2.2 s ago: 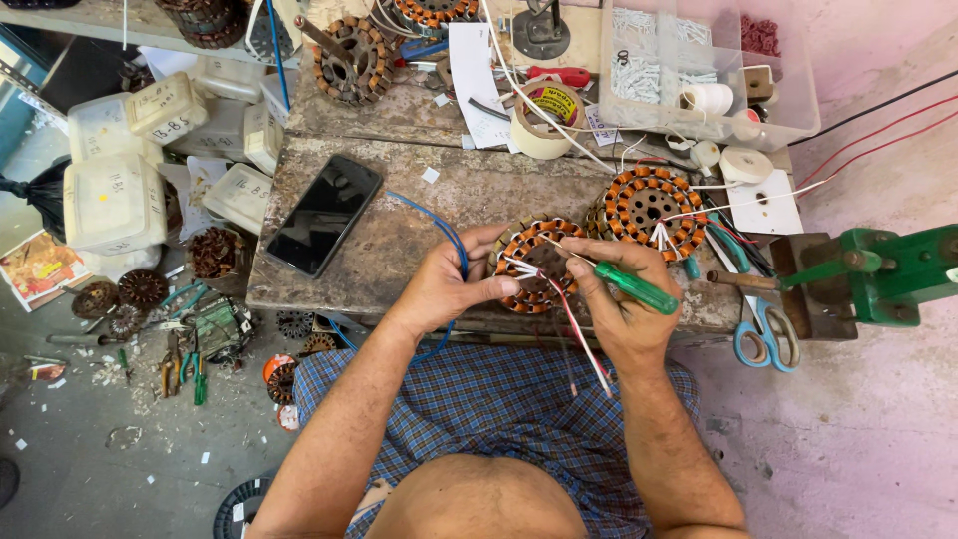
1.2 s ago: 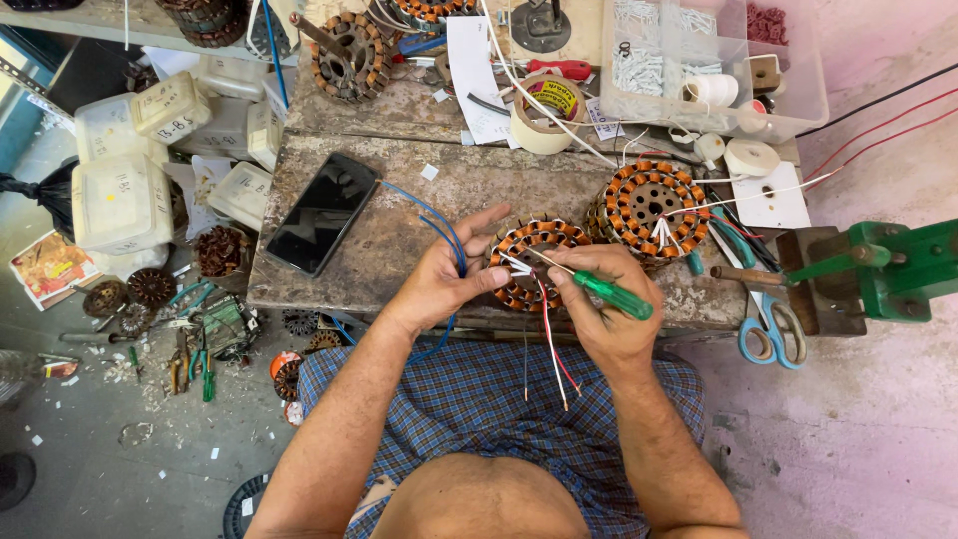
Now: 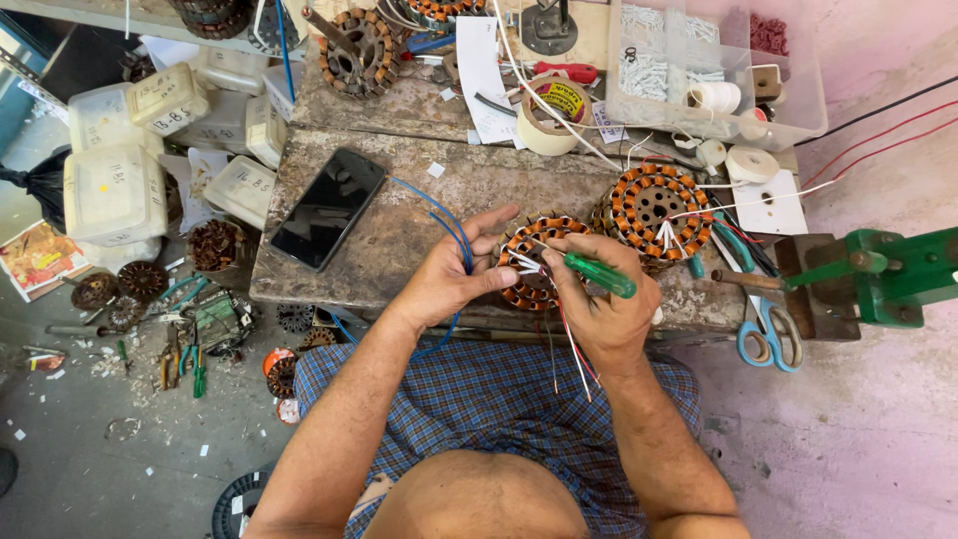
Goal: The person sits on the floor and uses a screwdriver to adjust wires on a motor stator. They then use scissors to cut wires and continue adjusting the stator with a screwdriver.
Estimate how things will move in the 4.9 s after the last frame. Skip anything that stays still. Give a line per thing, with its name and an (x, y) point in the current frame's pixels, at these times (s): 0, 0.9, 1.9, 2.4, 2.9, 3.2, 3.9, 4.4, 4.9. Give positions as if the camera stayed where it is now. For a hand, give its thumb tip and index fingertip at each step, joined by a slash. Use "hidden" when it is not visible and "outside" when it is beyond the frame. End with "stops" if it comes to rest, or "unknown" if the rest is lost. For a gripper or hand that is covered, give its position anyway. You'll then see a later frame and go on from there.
copper-wound motor stator with lead wires: (539, 262) (540, 260) (542, 261) (507, 263) (489, 257) stops
green-handled screwdriver: (585, 268) (599, 261) (635, 343) (570, 333) (584, 313) (577, 279) (570, 270) stops
blue-handled scissors: (760, 314) (760, 314) (760, 314) (760, 314) (760, 314) (760, 314) (760, 314) (753, 350) (659, 395)
blue wire with stripped ends: (465, 253) (464, 255) (457, 265) (414, 286) (393, 296) (377, 342) (388, 381) (411, 383) (444, 420)
left hand: (513, 279)/(514, 210) (513, 283)/(515, 212) (490, 276)/(504, 220) (465, 298)/(459, 245) (446, 303)/(429, 263) (407, 351)/(394, 311) (417, 380)/(448, 379) (441, 391)/(476, 386) (527, 428)/(540, 400)
right hand: (551, 257)/(579, 237) (559, 252)/(583, 240) (607, 309)/(617, 305) (543, 312)/(552, 291) (553, 288)/(561, 257) (554, 291)/(586, 250) (721, 390)/(757, 328) (798, 413)/(818, 415) (701, 467)/(694, 448)

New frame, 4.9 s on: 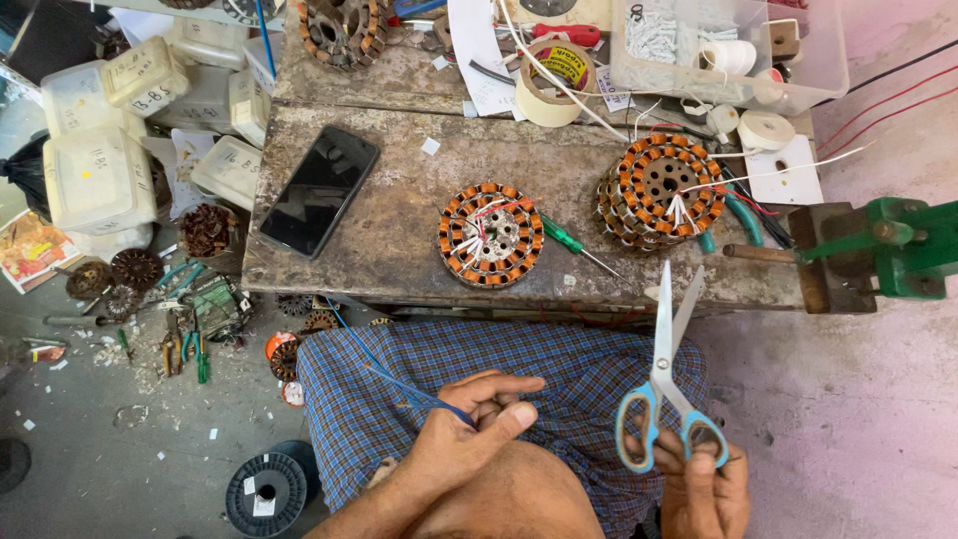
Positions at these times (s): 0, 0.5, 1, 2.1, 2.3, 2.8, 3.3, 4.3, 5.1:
blue-handled scissors: (663, 374) (565, 366) (650, 373) (607, 288) (609, 293) (600, 293) (594, 295) (596, 273) (604, 262)
blue wire with stripped ends: (446, 407) (465, 401) (457, 412) (441, 376) (438, 372) (431, 365) (429, 373) (400, 367) (401, 367)
left hand: (532, 414)/(543, 384) (538, 416)/(544, 393) (524, 444)/(529, 408) (448, 390)/(442, 386) (443, 389)/(432, 382) (435, 388)/(432, 377) (440, 389)/(421, 385) (418, 378)/(422, 378) (417, 381)/(428, 371)
right hand: (704, 444)/(697, 425) (613, 444)/(637, 426) (672, 375)/(665, 350) (584, 290)/(608, 273) (585, 294)/(610, 282) (579, 297)/(598, 282) (573, 297)/(593, 287) (576, 276)/(598, 263) (586, 262)/(608, 253)

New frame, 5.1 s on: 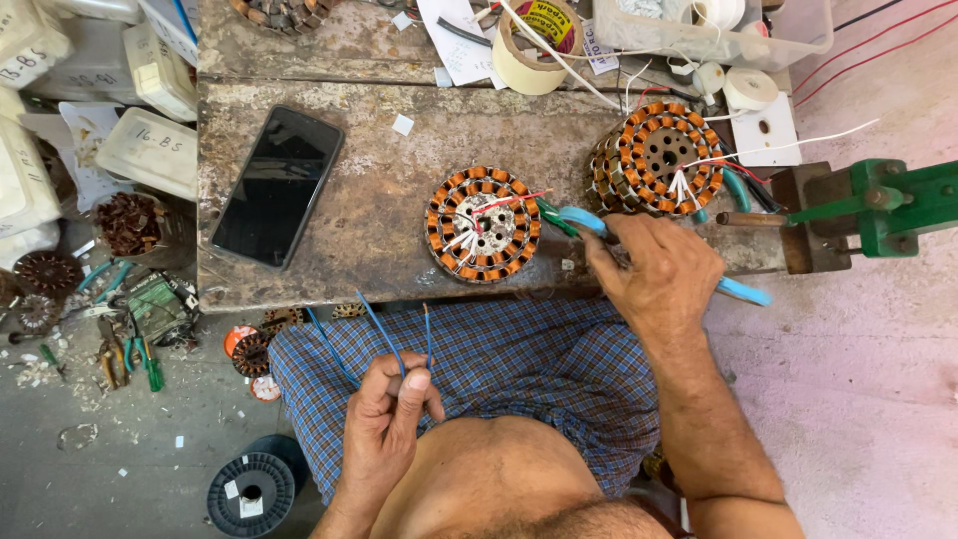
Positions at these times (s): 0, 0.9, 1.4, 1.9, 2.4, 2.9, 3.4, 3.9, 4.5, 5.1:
copper-wound motor stator with lead wires: (482, 223) (482, 223) (482, 223) (482, 223) (461, 233) (448, 228) (454, 255) (497, 273) (473, 228) (473, 228)
blue-handled scissors: (614, 237) (599, 225) (600, 221) (598, 245) (569, 298) (562, 303) (559, 348) (590, 375) (610, 249) (591, 238)
blue wire with stripped ends: (400, 365) (398, 363) (401, 363) (397, 305) (381, 265) (356, 245) (370, 281) (422, 282) (389, 304) (380, 354)
left hand: (420, 378)/(428, 364) (418, 377)/(428, 364) (421, 378)/(428, 364) (418, 314)/(427, 313) (400, 269)/(406, 233) (374, 246)/(400, 235) (388, 281)/(393, 238) (439, 290)/(437, 250) (412, 310)/(429, 308) (399, 363)/(417, 356)
right hand: (587, 234)/(612, 225) (569, 226)/(592, 212) (572, 224)/(594, 210) (573, 214)/(590, 195) (565, 248)/(556, 225) (566, 249)/(545, 237) (568, 295)/(552, 282) (606, 324)/(584, 309) (581, 253)/(600, 234) (562, 243)/(581, 227)

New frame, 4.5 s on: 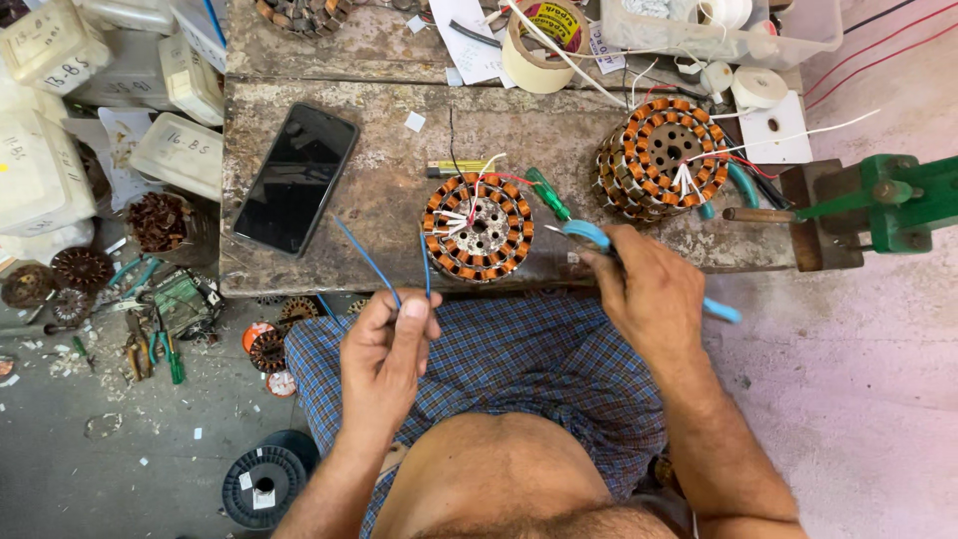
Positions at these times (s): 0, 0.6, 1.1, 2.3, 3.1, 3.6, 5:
blue-handled scissors: (614, 250) (596, 239) (592, 239) (594, 219) (592, 222) (584, 202) (581, 202)
blue wire with stripped ends: (395, 299) (386, 350) (390, 352) (386, 358) stops
left hand: (417, 306)/(434, 305) (405, 359)/(422, 354) (410, 361)/(425, 355) (406, 365)/(424, 360) stops
right hand: (585, 254)/(603, 236) (567, 245)/(585, 229) (564, 244)/(581, 229) (568, 228)/(587, 209) (567, 227)/(586, 211) (558, 212)/(581, 201) (555, 208)/(578, 198)

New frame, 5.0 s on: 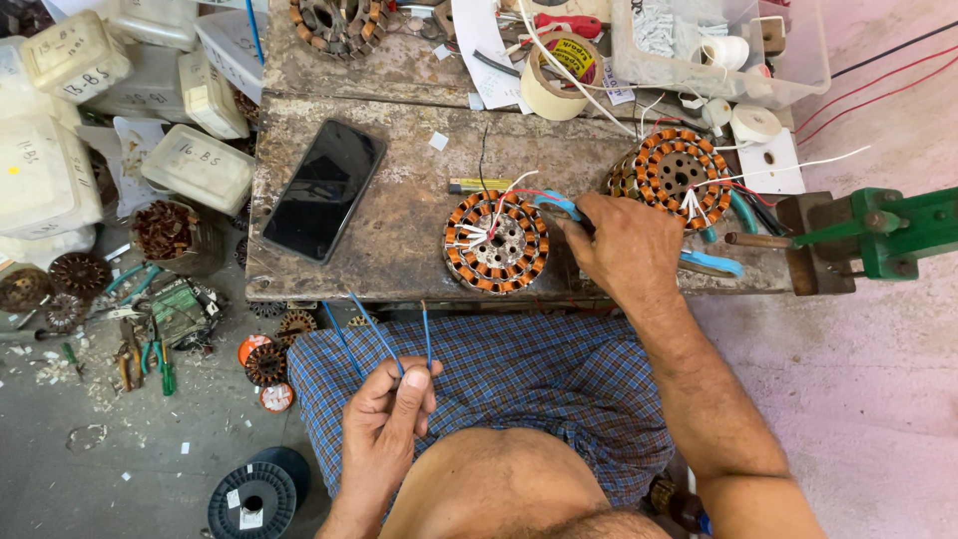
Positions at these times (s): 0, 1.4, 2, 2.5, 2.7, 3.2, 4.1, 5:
blue-handled scissors: (587, 220) (696, 280) (716, 268) stops
blue wire with stripped ends: (400, 368) (438, 364) (484, 367) (515, 380) (519, 381) (522, 382) (517, 381) (515, 386)
left hand: (418, 375)/(436, 370) (458, 373)/(472, 365) (510, 380)/(524, 369) (430, 322)/(421, 290) (452, 303)/(439, 270) (491, 258)/(478, 224) (512, 254)/(507, 219) (485, 265)/(476, 238)
right hand: (563, 224)/(585, 216) (662, 300)/(678, 266) (504, 401)/(513, 384) (606, 342)/(617, 314) (604, 338)/(612, 314) (604, 329)/(615, 302) (592, 333)/(600, 306) (576, 310)/(578, 292)

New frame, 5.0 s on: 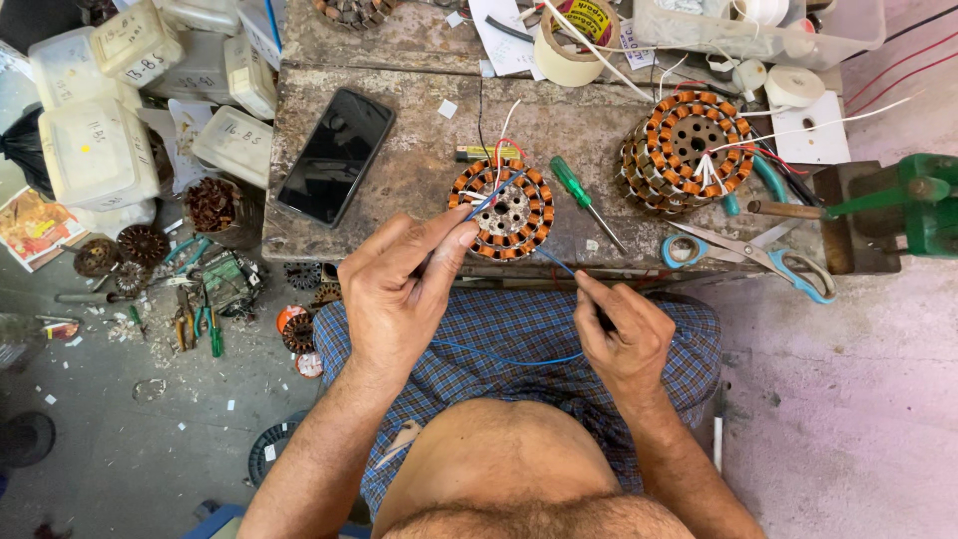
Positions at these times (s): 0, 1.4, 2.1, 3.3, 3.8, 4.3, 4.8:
blue wire with stripped ends: (506, 359) (507, 346) (509, 335) (510, 329) (511, 332) (509, 318) (508, 317)
right hand: (584, 289)/(583, 269) (595, 278)/(593, 259) (601, 260)/(601, 240) (605, 253)/(604, 234) (605, 260)/(604, 239) (601, 235)/(600, 214) (601, 238)/(599, 216)

